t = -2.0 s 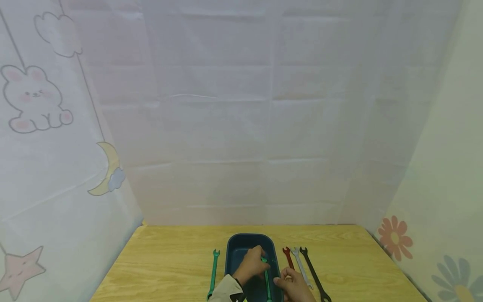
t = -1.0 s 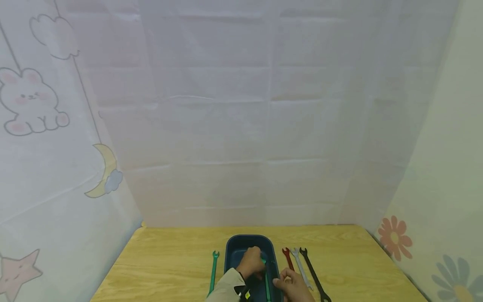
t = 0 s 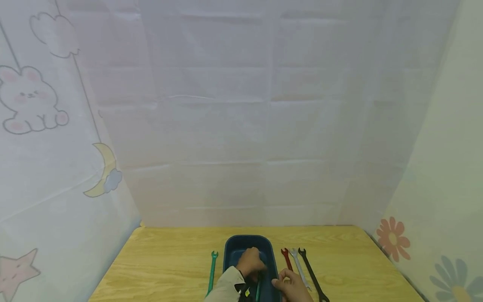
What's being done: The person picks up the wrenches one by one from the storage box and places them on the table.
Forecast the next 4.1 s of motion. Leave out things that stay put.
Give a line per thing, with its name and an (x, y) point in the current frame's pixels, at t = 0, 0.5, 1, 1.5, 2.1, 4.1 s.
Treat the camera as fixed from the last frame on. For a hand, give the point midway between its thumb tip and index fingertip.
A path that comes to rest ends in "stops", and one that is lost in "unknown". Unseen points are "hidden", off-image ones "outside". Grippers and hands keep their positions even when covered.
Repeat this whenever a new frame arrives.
green combination wrench: (260, 283) (257, 281) (254, 279) (255, 279) (254, 278) (251, 270)
left hand: (269, 272) (266, 270) (262, 271) (262, 271) (259, 268) (256, 261)

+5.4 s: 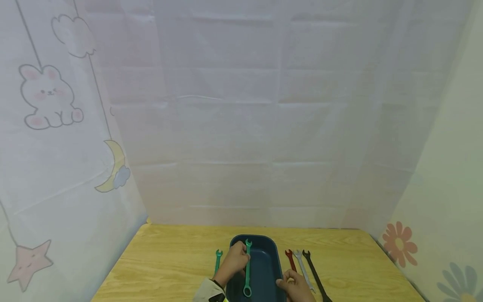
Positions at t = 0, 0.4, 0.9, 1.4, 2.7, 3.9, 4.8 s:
green combination wrench: (248, 268) (246, 269) (246, 269) (243, 268) (234, 266) (228, 266) (223, 268)
left hand: (253, 255) (252, 255) (251, 255) (249, 253) (239, 251) (233, 251) (227, 253)

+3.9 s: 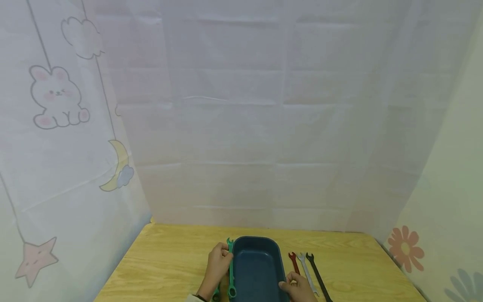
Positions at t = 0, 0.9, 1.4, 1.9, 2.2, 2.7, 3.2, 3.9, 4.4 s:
green combination wrench: (231, 268) (226, 269) (219, 269) (215, 273) (212, 274) (210, 276) (208, 275) (206, 275) hidden
left hand: (236, 253) (229, 254) (223, 256) (220, 260) (217, 263) (214, 265) (213, 266) (211, 271) unknown

